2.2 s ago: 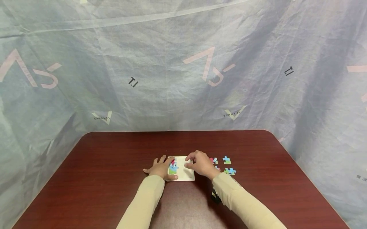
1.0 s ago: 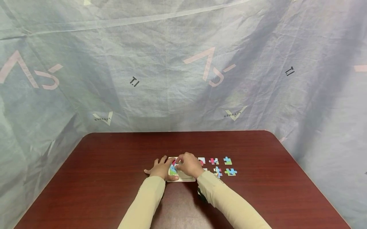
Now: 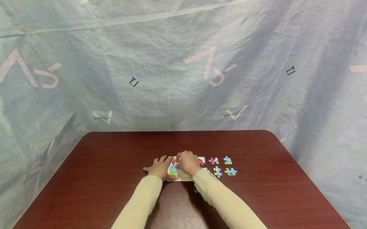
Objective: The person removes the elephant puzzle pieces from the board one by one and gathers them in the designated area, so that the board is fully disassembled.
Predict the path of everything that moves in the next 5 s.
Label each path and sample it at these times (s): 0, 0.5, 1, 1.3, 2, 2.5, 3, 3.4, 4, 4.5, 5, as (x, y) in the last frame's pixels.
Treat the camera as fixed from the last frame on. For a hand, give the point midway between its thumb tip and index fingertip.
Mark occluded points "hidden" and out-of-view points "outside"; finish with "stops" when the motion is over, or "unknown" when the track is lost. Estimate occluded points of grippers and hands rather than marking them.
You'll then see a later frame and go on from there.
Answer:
yellow and pink puzzle piece: (174, 162) (175, 163) (176, 163) (176, 163) (177, 162) (185, 162) (191, 163) (197, 165) (202, 169) (204, 177) (205, 183)
right hand: (178, 165) (179, 166) (180, 164) (179, 164) (181, 163) (187, 162) (195, 164) (200, 166) (207, 171) (209, 178) (210, 184)

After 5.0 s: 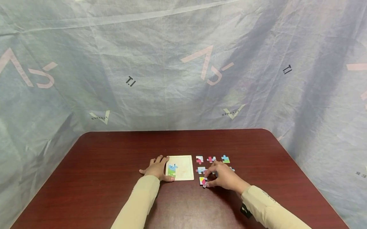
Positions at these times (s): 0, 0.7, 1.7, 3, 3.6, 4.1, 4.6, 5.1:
right hand: (207, 183) (208, 185) (195, 169) (180, 166) (176, 168) (176, 168) (177, 166) (183, 166)

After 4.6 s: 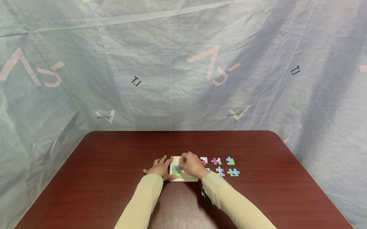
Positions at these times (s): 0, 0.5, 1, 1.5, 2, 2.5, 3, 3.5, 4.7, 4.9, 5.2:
light blue puzzle piece: (177, 167) (183, 168) (184, 168) (186, 169) (187, 167) (191, 167) (198, 168) (207, 170) (223, 180) (223, 183) (224, 185)
right hand: (181, 167) (187, 166) (187, 170) (189, 171) (191, 169) (195, 168) (201, 168) (211, 170) (226, 182) (226, 185) (227, 186)

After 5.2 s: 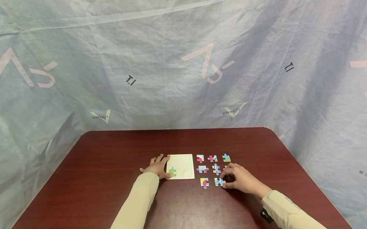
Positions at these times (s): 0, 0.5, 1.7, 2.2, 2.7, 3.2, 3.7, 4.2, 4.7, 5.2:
green puzzle piece: (173, 172) (173, 172) (173, 172) (173, 172) (172, 171) (174, 171) (177, 170) (178, 169) (182, 169) (189, 167)
right hand: (222, 183) (222, 180) (192, 170) (182, 172) (178, 173) (179, 173) (182, 172) (182, 171) (186, 170) (193, 169)

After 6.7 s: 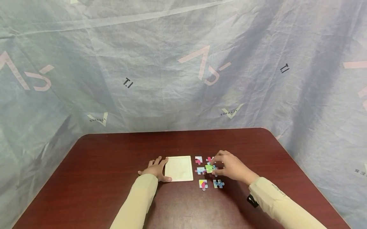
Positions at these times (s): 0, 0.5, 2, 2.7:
green puzzle piece: (209, 168) (218, 170) (231, 183) (232, 183)
right hand: (213, 170) (223, 172) (234, 184) (231, 179)

